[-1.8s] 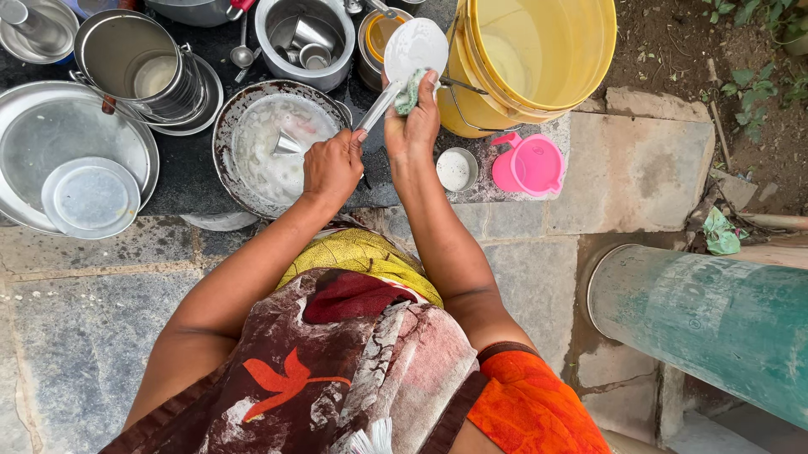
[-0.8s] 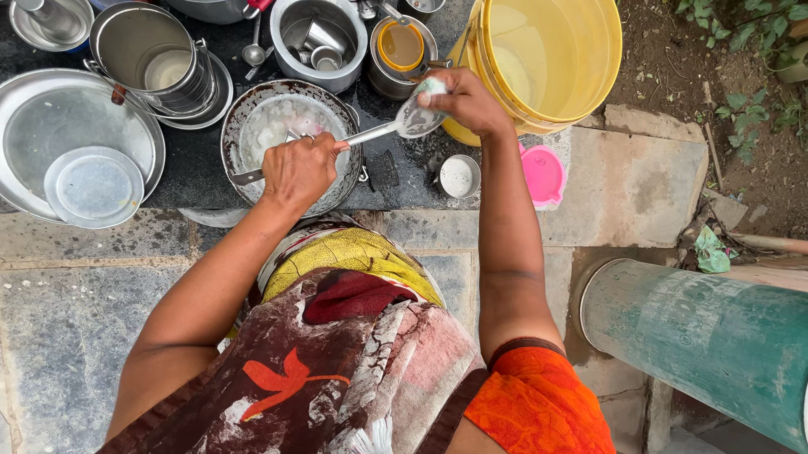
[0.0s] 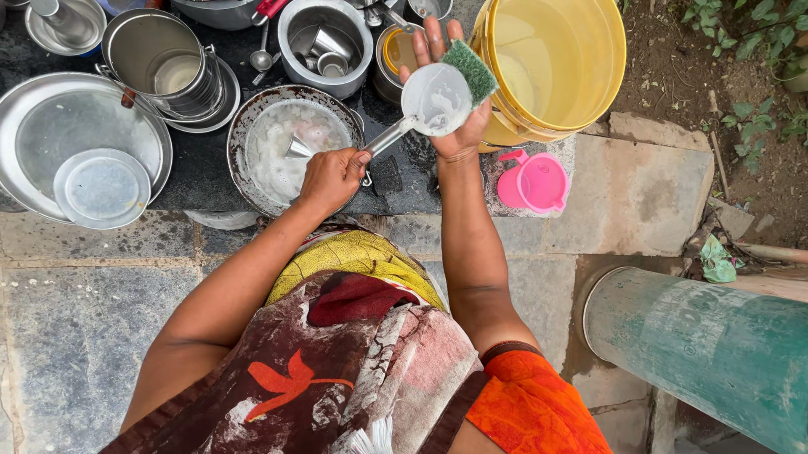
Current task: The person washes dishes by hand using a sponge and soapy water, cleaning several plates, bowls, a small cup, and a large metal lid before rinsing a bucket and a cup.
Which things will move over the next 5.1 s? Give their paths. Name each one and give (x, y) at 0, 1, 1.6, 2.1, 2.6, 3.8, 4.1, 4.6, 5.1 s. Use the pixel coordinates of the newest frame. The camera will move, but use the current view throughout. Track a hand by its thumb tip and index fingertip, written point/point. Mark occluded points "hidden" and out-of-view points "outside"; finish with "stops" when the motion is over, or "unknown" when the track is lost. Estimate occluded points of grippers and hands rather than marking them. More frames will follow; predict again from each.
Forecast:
long-handled steel ladle: (414, 119) (310, 111) (300, 116) (301, 131) (304, 113) (313, 124) (340, 109) stops
green scrub sponge: (470, 71) (385, 128) (382, 125) (355, 129) (398, 126) (416, 131) (406, 161) (413, 165) (434, 175)
small round metal plate: (102, 188) (102, 188) (102, 188) (102, 188) (102, 188) (136, 193) (154, 177) (266, 129) (301, 137)
left hand: (369, 151)/(361, 169) (282, 77)/(280, 82) (264, 83)/(270, 93) (258, 96)/(268, 104) (200, 139)/(204, 135) (162, 219)/(163, 224) (172, 212)/(170, 214) (270, 143)/(258, 141) (288, 152)/(289, 154)
right hand: (481, 69)/(448, 23) (373, 137)/(374, 140) (369, 137)/(374, 138) (347, 143)/(353, 141) (387, 134)/(403, 128) (406, 134)/(412, 124) (399, 166)/(404, 154) (405, 169)/(411, 159) (425, 177)/(431, 168)

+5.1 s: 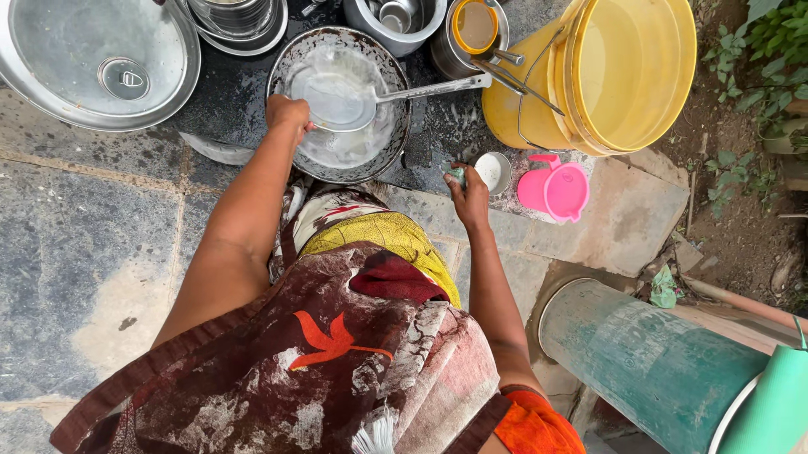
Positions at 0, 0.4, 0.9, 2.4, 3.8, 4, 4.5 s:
green scrub sponge: (456, 175) (456, 173) (386, 113) (324, 80) (322, 62) (281, 63) (302, 91)
small round metal plate: (333, 100) (330, 74) (229, 49) (245, 50) (238, 69) (290, 76) (334, 71)
left hand: (304, 108)/(304, 110) (297, 96)/(294, 91) (168, 27)/(183, 29) (274, 77)/(239, 28) (193, 58)/(224, 58) (219, 54)/(265, 65) (264, 47)/(305, 71)
right hand: (447, 175)/(454, 167) (445, 173)/(454, 163) (372, 116)/(372, 110) (302, 79)/(306, 58) (288, 78)/(323, 41) (272, 94)/(287, 43) (311, 120)/(307, 82)

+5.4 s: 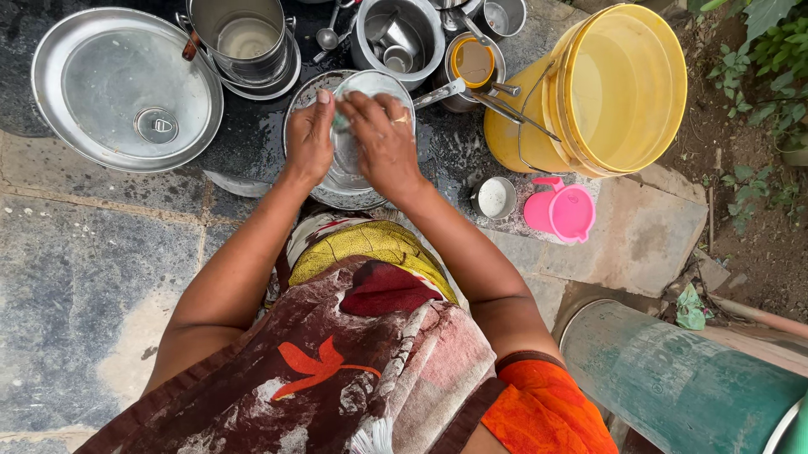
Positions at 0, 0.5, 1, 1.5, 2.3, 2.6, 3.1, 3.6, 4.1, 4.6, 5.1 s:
green scrub sponge: (342, 117) (362, 149) (367, 94) (334, 151) (379, 95) (366, 156) (353, 104) (334, 136) (340, 107) (352, 139) (345, 127)
small round metal plate: (372, 116) (327, 96) (361, 121) (346, 102) (357, 123) (319, 93) (361, 123) (353, 106) (375, 124) (336, 97) (351, 107)
left hand: (319, 94)/(335, 128) (264, 76)/(289, 113) (308, 92)/(323, 126) (294, 83)/(317, 91) (307, 91)/(321, 129) (250, 72)/(286, 80) (306, 88)/(336, 100) (287, 80)/(325, 87) (300, 91)/(323, 121) (271, 71)/(294, 113) (285, 74)/(324, 81)
right hand: (364, 130)/(347, 100) (377, 161)/(359, 134) (378, 109)/(359, 74) (343, 181)/(316, 160) (398, 114)/(374, 84) (390, 161)/(357, 144) (376, 120)/(349, 85) (350, 155)/(326, 128) (351, 140)/(326, 108) (360, 153)/(348, 127) (364, 164)/(343, 114)

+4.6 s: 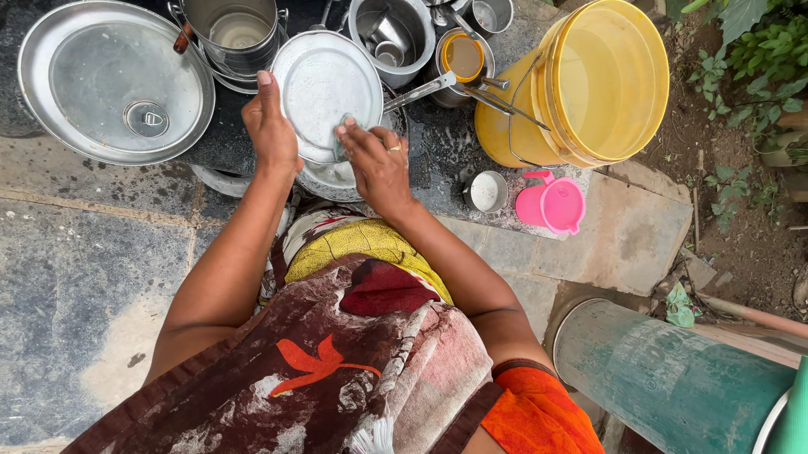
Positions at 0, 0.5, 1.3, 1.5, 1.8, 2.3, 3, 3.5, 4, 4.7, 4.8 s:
green scrub sponge: (343, 139) (336, 126) (396, 120) (410, 118) (430, 116) (341, 134) (390, 109) (369, 138) (336, 145) (361, 148) (379, 124)
small round metal plate: (326, 97) (341, 107) (368, 103) (379, 123) (373, 131) (354, 113) (365, 130) (344, 117) (354, 121) (340, 119) (347, 119)
left hand: (260, 73)/(285, 115) (274, 76)/(313, 82) (400, 184)/(427, 146) (367, 122)/(357, 59) (345, 118)/(347, 103) (315, 97)/(325, 90) (329, 104)/(341, 105) (300, 95)/(311, 96) (315, 97)/(323, 96) (307, 94)/(307, 87) (314, 95)/(315, 88)
right hand: (352, 152)/(339, 127) (356, 163)/(333, 113) (397, 136)/(396, 109) (398, 132)/(403, 112) (403, 124)/(408, 113) (347, 161)/(345, 128) (391, 133)/(379, 102) (381, 155)/(366, 128) (346, 171)/(324, 149) (361, 161)/(352, 143) (377, 136)/(372, 119)

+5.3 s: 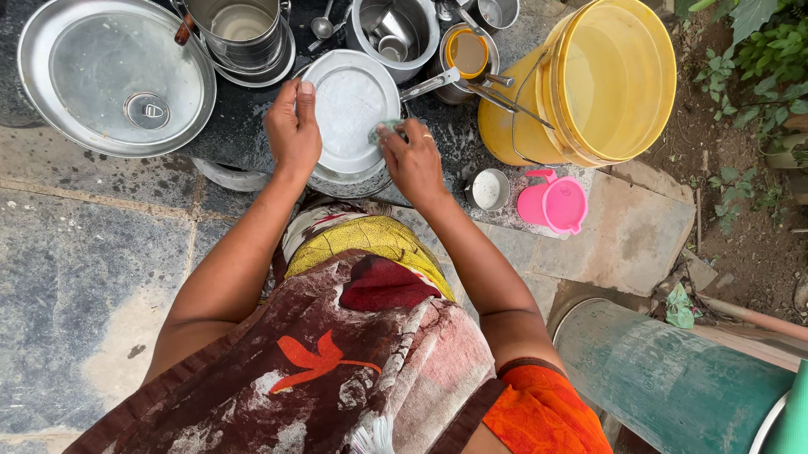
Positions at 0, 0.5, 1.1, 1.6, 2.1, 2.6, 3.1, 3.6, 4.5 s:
green scrub sponge: (384, 131) (398, 96) (366, 83) (378, 80) (371, 151) (389, 86) (351, 149) (343, 152) (329, 90)
small round metal plate: (348, 111) (351, 114) (381, 130) (374, 128) (354, 113) (369, 130) (348, 116) (351, 118) (336, 101)
left hand: (308, 85)/(315, 88) (310, 89)/(316, 95) (329, 95)/(342, 112) (326, 94)/(338, 112) (317, 92)/(319, 91) (338, 103)/(339, 102) (304, 92)/(310, 102) (307, 90)/(313, 99) (296, 78)/(299, 79)
right hand: (376, 147)/(372, 130) (390, 115)/(386, 92) (360, 106)/(356, 86) (364, 97)/(368, 77) (369, 170)/(361, 153) (376, 106)/(374, 83) (355, 163)/(345, 145) (349, 164)/(336, 145) (336, 117)/(321, 97)

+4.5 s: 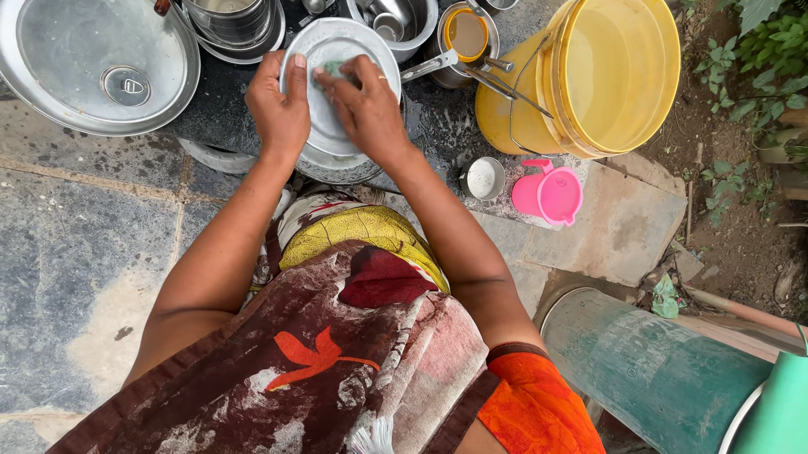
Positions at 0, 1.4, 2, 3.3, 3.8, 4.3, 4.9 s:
green scrub sponge: (331, 72) (407, 167) (404, 169) (367, 159) (352, 136) (349, 109) (362, 123)
small round metal plate: (340, 86) (320, 123) (327, 126) (348, 147) stops
small round steel container lid: (125, 86) (125, 86) (125, 86) (142, 122) (206, 76) (313, 133) (361, 144)
left hand: (296, 57)/(298, 58) (323, 134)/(290, 90) (319, 152)/(308, 114) (178, 146)/(177, 133) (218, 75)/(224, 77) (310, 102)/(326, 96) (333, 102)/(349, 100)
right hand: (337, 101)/(322, 80) (411, 172)/(408, 160) (410, 174)/(408, 161) (370, 161)/(364, 149) (357, 141)/(351, 125) (347, 124)/(338, 99) (361, 147)/(350, 124)

